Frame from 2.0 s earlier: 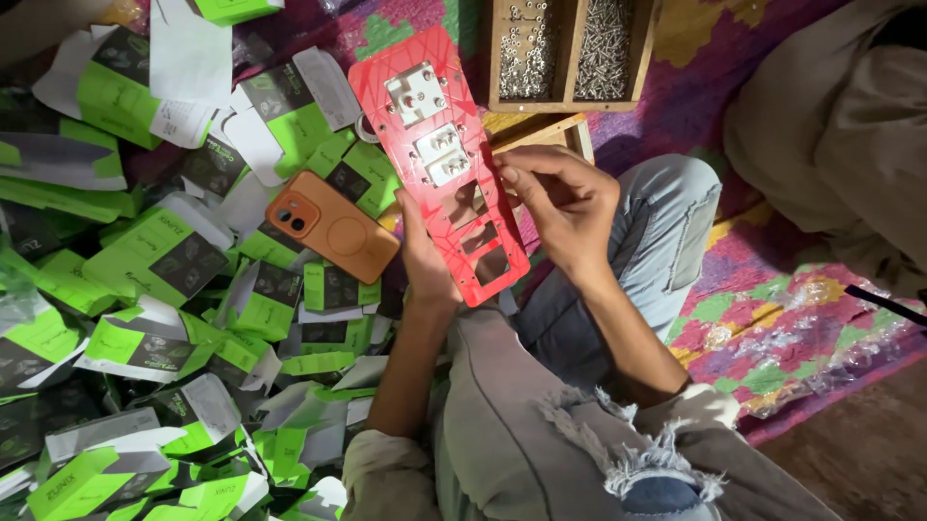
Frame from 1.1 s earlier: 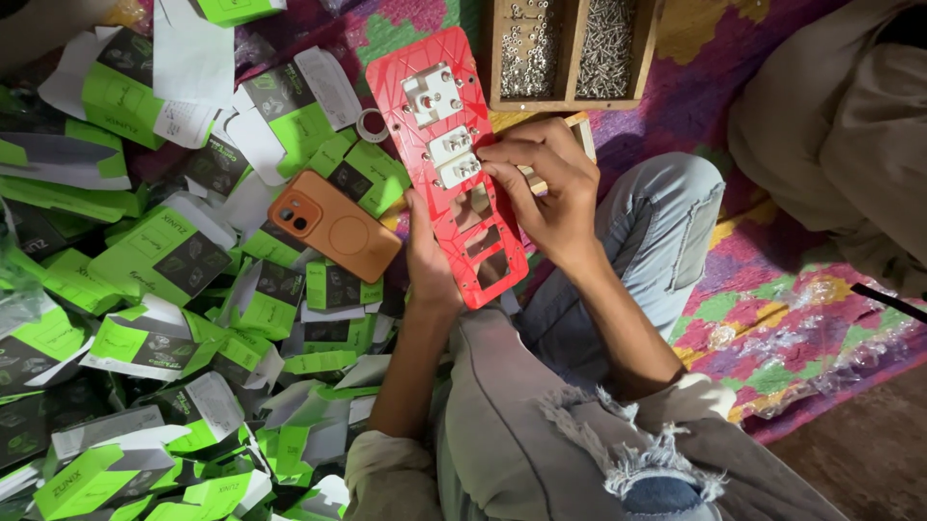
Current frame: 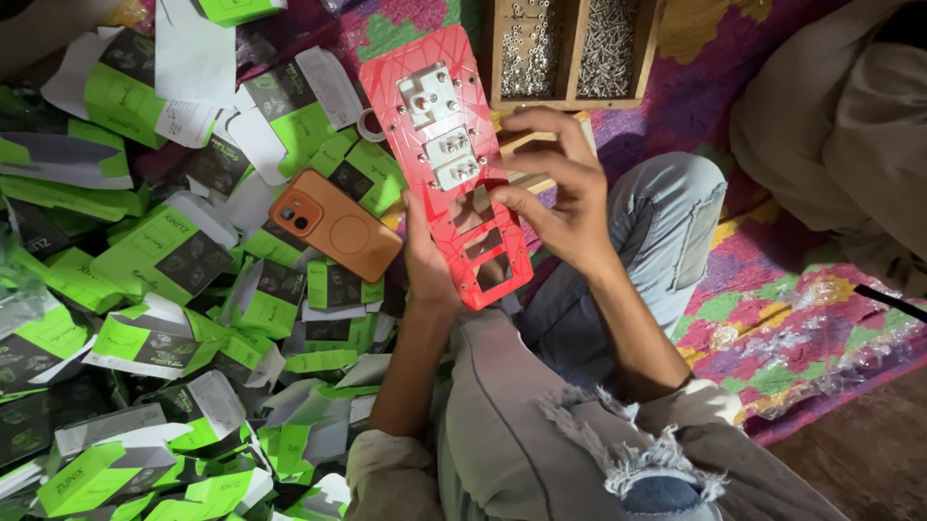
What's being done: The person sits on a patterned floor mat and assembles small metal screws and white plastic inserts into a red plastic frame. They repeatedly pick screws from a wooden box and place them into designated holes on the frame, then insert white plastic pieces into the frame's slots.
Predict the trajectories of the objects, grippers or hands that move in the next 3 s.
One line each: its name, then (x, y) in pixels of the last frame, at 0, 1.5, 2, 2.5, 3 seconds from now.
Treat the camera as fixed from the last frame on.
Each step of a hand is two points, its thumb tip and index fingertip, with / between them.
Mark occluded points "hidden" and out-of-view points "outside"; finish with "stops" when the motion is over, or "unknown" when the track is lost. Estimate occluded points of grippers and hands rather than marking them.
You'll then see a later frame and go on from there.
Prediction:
red plastic switchboard frame: (446, 166) (446, 169) (474, 151) (490, 160) (478, 172)
left hand: (399, 191)/(471, 159) (398, 187)/(474, 156) (463, 214)/(443, 157) (465, 194)/(430, 145) (462, 179)/(440, 156)
right hand: (488, 199)/(499, 161) (486, 206)/(502, 165) (502, 210)/(504, 143) (507, 199)/(506, 140) (498, 209)/(492, 155)

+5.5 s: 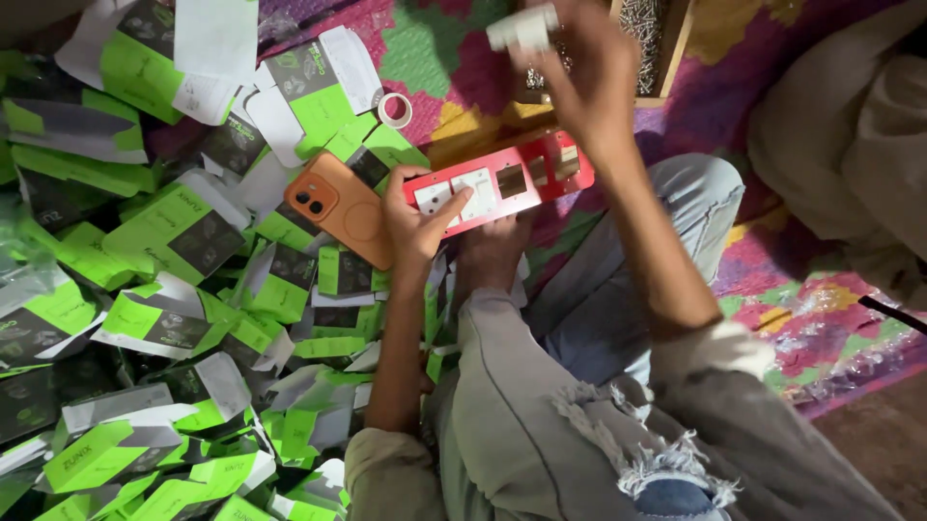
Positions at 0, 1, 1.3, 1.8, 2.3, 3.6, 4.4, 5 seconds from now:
white plastic socket insert: (523, 29) (515, 169) (520, 174) (495, 196) (499, 188) (505, 188) (516, 178) (513, 181)
left hand: (469, 188)/(433, 175) (457, 188)/(414, 177) (474, 197)/(424, 159) (489, 234)/(467, 160) (488, 221)/(474, 152) (498, 222)/(480, 156) (503, 215)/(485, 147) (498, 213)/(486, 147)
right hand: (512, 27)/outside (595, 151)/(626, 109) (599, 116)/(599, 92) (632, 84)/(636, 62) (628, 69)/(621, 51) (618, 101)/(604, 103) (530, 170)/(522, 160) (523, 170)/(512, 162)

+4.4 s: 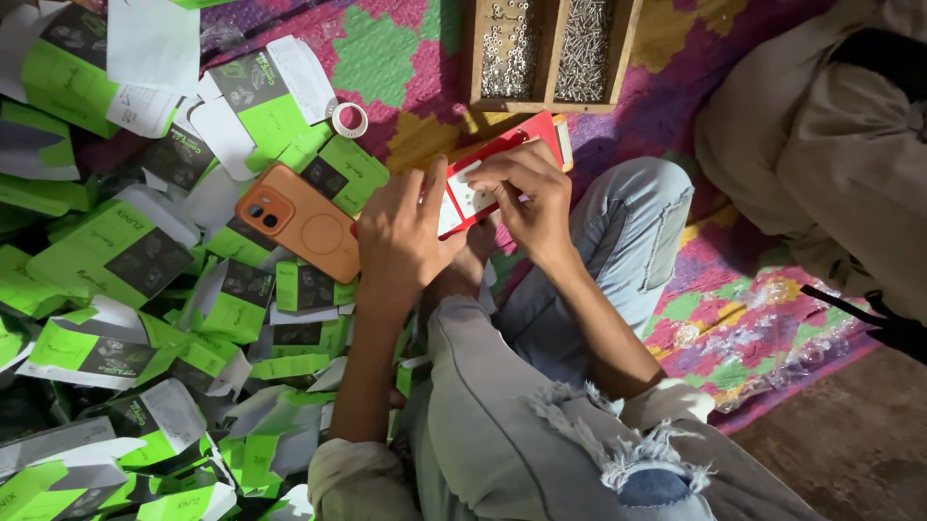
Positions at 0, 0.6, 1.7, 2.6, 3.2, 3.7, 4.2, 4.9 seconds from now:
red plastic switchboard frame: (463, 188) (463, 189) (465, 188) (296, 135) (360, 137) (398, 140) (407, 141) (397, 138)
white plastic socket insert: (472, 188) (470, 192) (474, 188) (318, 151) (372, 146) (408, 150) (417, 151) (404, 146)
left hand: (462, 225)/(440, 158) (457, 223)/(440, 159) (461, 219)/(450, 150) (296, 197)/(333, 134) (337, 177)/(383, 135) (373, 186)/(423, 166) (378, 185)/(432, 168) (360, 180)/(430, 164)
right hand: (485, 180)/(477, 171) (480, 180)/(468, 173) (483, 162)/(514, 113) (480, 49)/(472, 29) (500, 83)/(502, 78) (455, 154)/(453, 136) (449, 155)/(449, 136) (449, 194)/(443, 158)

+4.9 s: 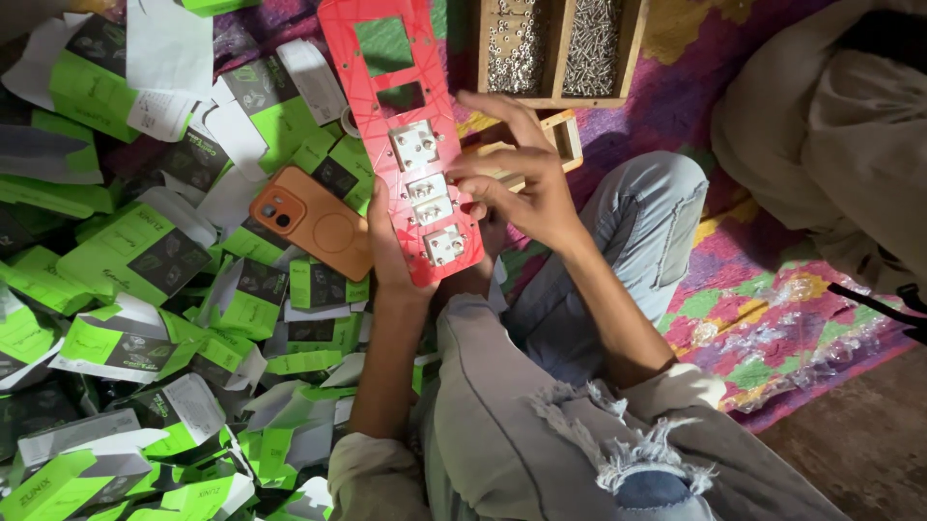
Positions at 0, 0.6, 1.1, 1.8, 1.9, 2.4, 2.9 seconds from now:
red plastic switchboard frame: (407, 136) (406, 136) (408, 136) (422, 134) (435, 120) (410, 167) (409, 169)
white plastic socket insert: (414, 145) (414, 146) (415, 147) (426, 142) (439, 133) (418, 182) (418, 184)
left hand: (371, 179)/(441, 162) (371, 182)/(444, 166) (371, 180)/(441, 160) (412, 187)/(403, 138) (427, 188)/(395, 141) (426, 181)/(404, 150) (426, 182)/(402, 155)
right hand: (458, 192)/(452, 156) (453, 193)/(458, 159) (453, 191)/(454, 148) (467, 199)/(462, 129) (468, 195)/(471, 125) (483, 197)/(481, 144) (578, 57)/(577, 43)

